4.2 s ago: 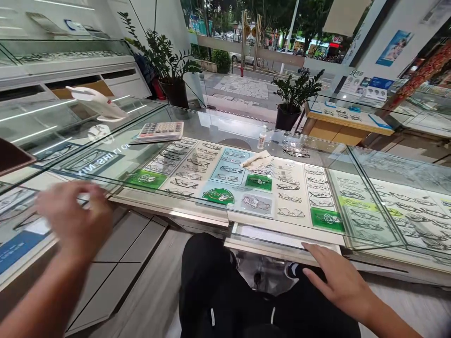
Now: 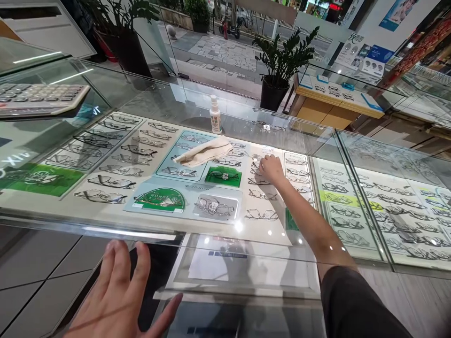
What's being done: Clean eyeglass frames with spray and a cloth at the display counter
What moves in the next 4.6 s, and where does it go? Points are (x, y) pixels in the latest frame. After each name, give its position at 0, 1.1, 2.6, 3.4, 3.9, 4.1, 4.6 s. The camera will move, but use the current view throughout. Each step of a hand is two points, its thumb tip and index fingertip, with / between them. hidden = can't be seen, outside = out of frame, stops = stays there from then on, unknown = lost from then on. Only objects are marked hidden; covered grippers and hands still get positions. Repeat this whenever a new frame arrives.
right hand: (261, 164)/(261, 165) (264, 222)/(265, 223) (263, 193)/(266, 187) (263, 178)/(267, 174) (267, 171)/(267, 170) (264, 169)/(267, 166) (269, 169)/(269, 167)

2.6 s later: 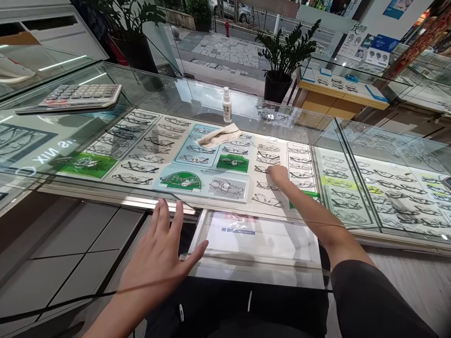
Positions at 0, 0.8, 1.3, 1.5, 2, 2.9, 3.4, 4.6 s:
thin metal eyeglasses with tag: (228, 188) (228, 188) (228, 188) (228, 188) (228, 188) (228, 188) (223, 192) (218, 209)
right hand: (268, 177)/(270, 173) (268, 165)/(270, 162) (271, 157)/(271, 158) (268, 157)/(271, 154) (273, 157)/(273, 155) (271, 154)/(272, 152) (230, 222)/(231, 220) (223, 212)/(226, 213)

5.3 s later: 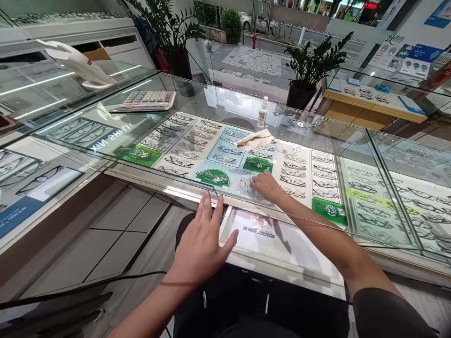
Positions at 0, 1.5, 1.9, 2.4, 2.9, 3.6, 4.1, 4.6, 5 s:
clear rimless eyeglasses with tag: (302, 128) (302, 128) (304, 122) (283, 224) (281, 226) (293, 158) (292, 154) (288, 152) (295, 152)
right hand: (257, 185)/(255, 190) (304, 134)/(306, 147) (304, 127)/(301, 126) (311, 245)/(287, 219) (284, 255)/(286, 221) (289, 159)/(296, 151) (290, 151)/(292, 152) (284, 152)/(285, 155) (250, 188)/(250, 186)

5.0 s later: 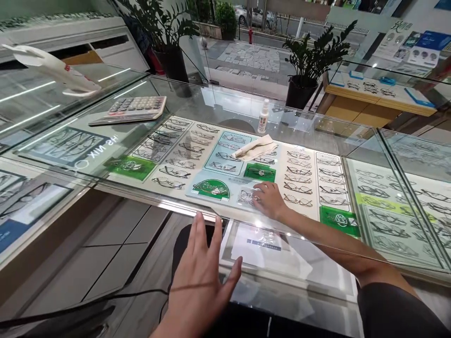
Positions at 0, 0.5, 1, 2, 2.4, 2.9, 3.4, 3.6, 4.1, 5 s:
beige cleaning cloth: (255, 147) (255, 147) (220, 148) (182, 145) stops
thin metal eyeglasses with tag: (252, 197) (248, 208) (258, 269) (276, 204) stops
black-framed eyeglasses: (260, 172) (260, 172) (260, 172) (260, 172) (260, 172) (259, 172) (243, 203) (235, 256) (276, 180) (290, 173)
left hand: (235, 257)/(221, 219) (250, 173)/(248, 160) (212, 159)/(209, 155) (179, 156)/(169, 145) (182, 156)/(171, 143) stops
right hand: (253, 200)/(252, 197) (252, 211)/(252, 212) (276, 281)/(279, 285) (281, 217)/(281, 212) (255, 229)/(255, 229) (261, 175)/(259, 176) (250, 222)/(243, 208) (248, 274)/(238, 252) (284, 206)/(279, 186) (294, 187)/(292, 176)

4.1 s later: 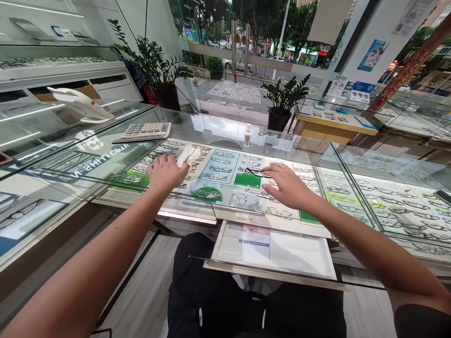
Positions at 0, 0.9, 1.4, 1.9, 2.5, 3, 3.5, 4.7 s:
black-framed eyeglasses: (256, 173) (269, 173) stops
dark wire-framed eyeglasses: (250, 166) (250, 166) (250, 166) (250, 166) (247, 167) (247, 166) (230, 186) (269, 159)
right hand: (262, 187)/(259, 177) (271, 181)/(269, 174) (249, 229)/(252, 234) unknown

